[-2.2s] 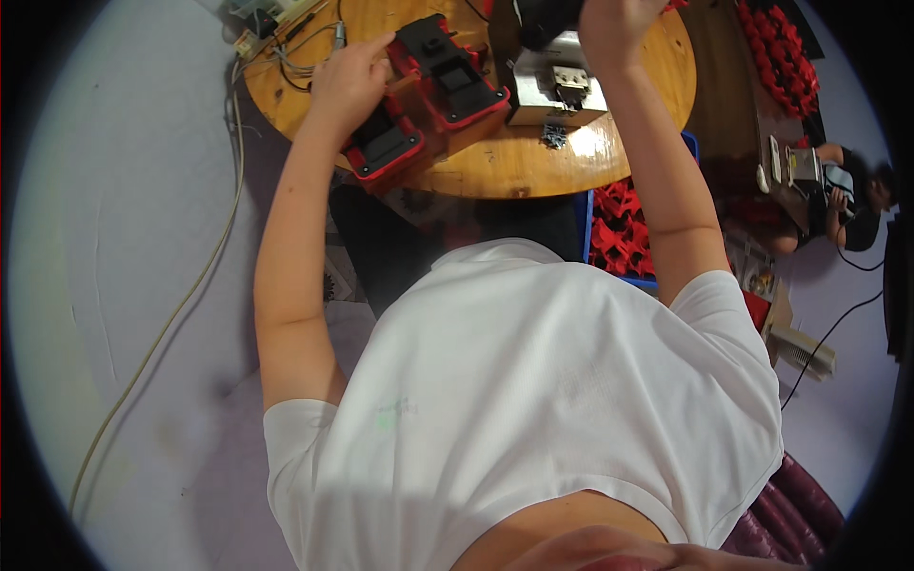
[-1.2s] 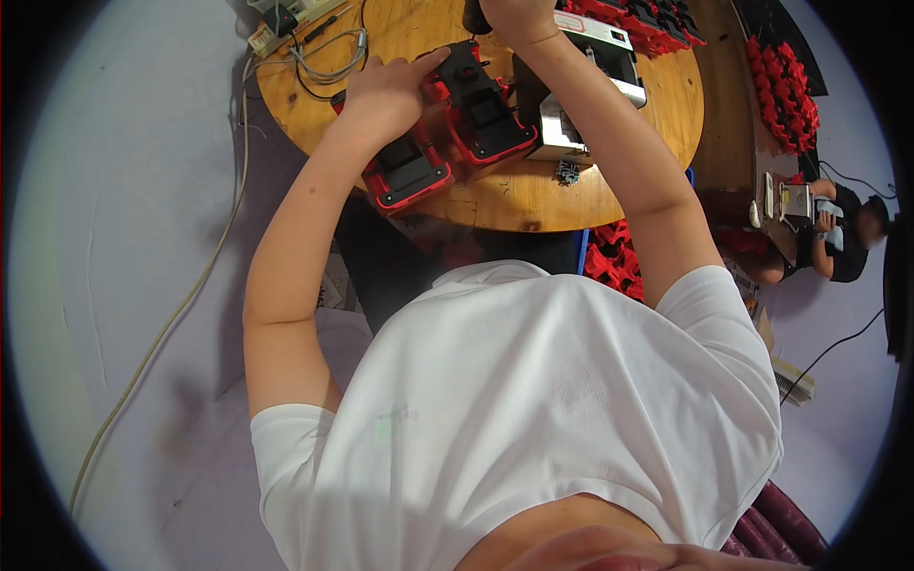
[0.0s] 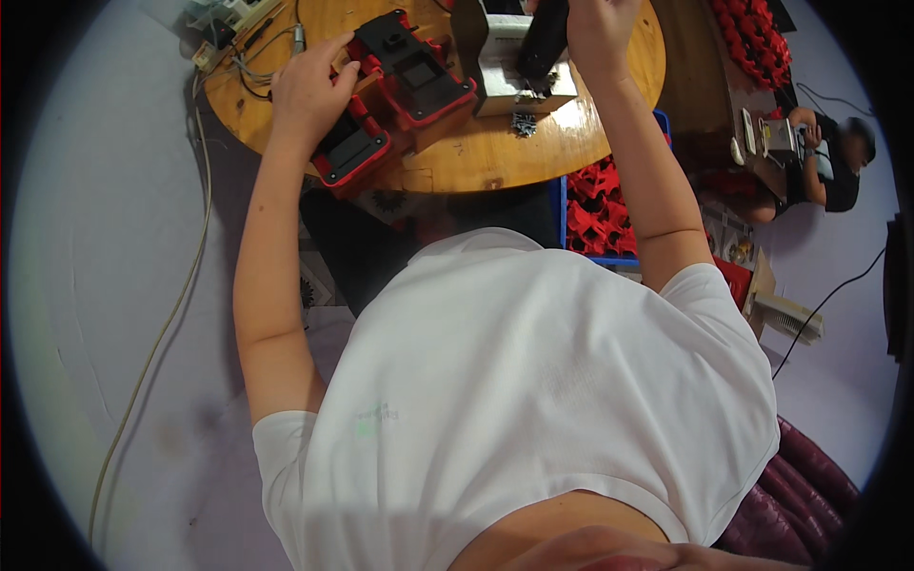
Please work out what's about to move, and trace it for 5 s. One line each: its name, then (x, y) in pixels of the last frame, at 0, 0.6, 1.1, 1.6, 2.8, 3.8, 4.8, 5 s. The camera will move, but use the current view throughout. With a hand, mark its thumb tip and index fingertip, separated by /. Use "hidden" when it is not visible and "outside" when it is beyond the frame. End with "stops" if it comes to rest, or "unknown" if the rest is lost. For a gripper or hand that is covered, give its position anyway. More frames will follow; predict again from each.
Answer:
black electric screwdriver: (548, 31) outside (332, 13) (594, 35) (310, 36) (564, 41) (243, 62) (250, 56)
left hand: (354, 65)/(350, 36) (365, 63)/(335, 38) (365, 63)/(336, 39) (356, 64)/(329, 41) (359, 81)/(307, 75) (347, 82)/(305, 66) (349, 98)/(299, 89) (352, 97)/(302, 86)

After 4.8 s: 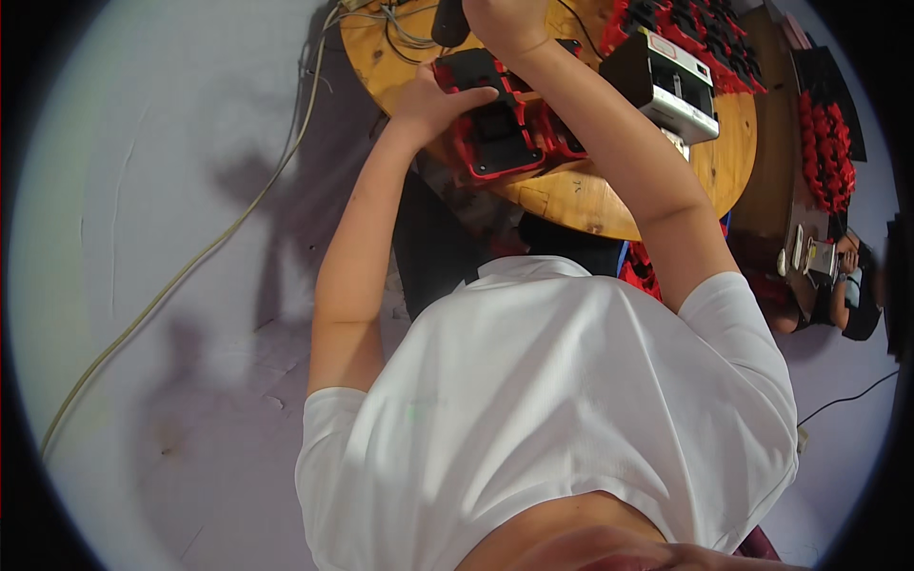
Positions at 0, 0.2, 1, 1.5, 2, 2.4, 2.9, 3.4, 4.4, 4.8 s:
black electric screwdriver: (451, 20) (457, 17) (456, 15) (439, 21) (656, 85) (702, 142) (571, 103) (541, 102) (844, 156) (837, 153)
red and black plastic chassis: (560, 126) (560, 126) (560, 126) (560, 126) (567, 99) (573, 76) (513, 163) (855, 354) hidden hidden
left hand: (498, 98)/(439, 66) (502, 99)/(443, 65) (499, 98)/(447, 69) (494, 98)/(440, 71) (571, 84)/(523, 39) outside (540, 96)/(504, 116) (811, 160)/(771, 119) (579, 25)/(603, 9) (576, 33)/(588, 11)
right hand: outside outside outside outside outside (760, 54)/(725, 45) (553, 102)/(566, 85) (534, 72)/(534, 73) unknown

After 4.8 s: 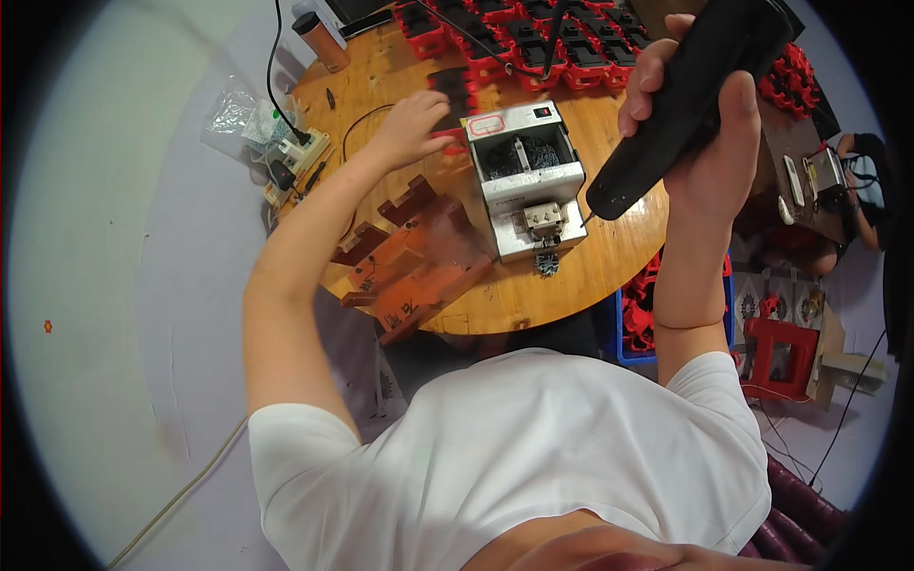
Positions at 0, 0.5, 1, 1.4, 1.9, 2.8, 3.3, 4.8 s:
black electric screwdriver: (688, 103) (714, 91) (715, 112) (728, 139) (647, 178) (616, 242) (576, 214) (469, 258)
red and black plastic chassis: (451, 103) (445, 63) (431, 58) (404, 71) (346, 248) (369, 317) stops
red and black plastic chassis: hidden (485, 48) (477, 44) (448, 65) (403, 209) (429, 228) (443, 223) (439, 234)
left hand: (446, 140)/(444, 113) (452, 90)/(439, 62) (494, 75)/(478, 54) (459, 90)/(444, 74) (420, 266)/(396, 227) (448, 281)/(406, 232) (463, 215)/(440, 168) (424, 228)/(393, 185)
right hand: (751, 83)/(665, 17) (771, 107)/(677, 24) (764, 125)/(684, 50) (786, 147)/(702, 60) (743, 113)/(650, 55) (643, 193)/(627, 146) (587, 175)/(587, 131) (475, 179)/(479, 129)

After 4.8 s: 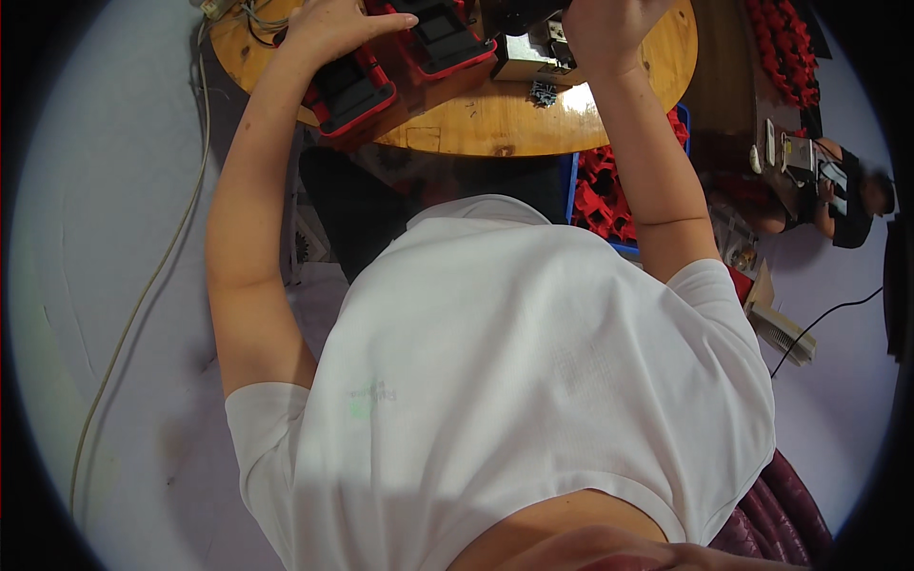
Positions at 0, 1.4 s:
black electric screwdriver: (526, 11) (607, 37)
left hand: (411, 21)/outside (357, 7)/outside

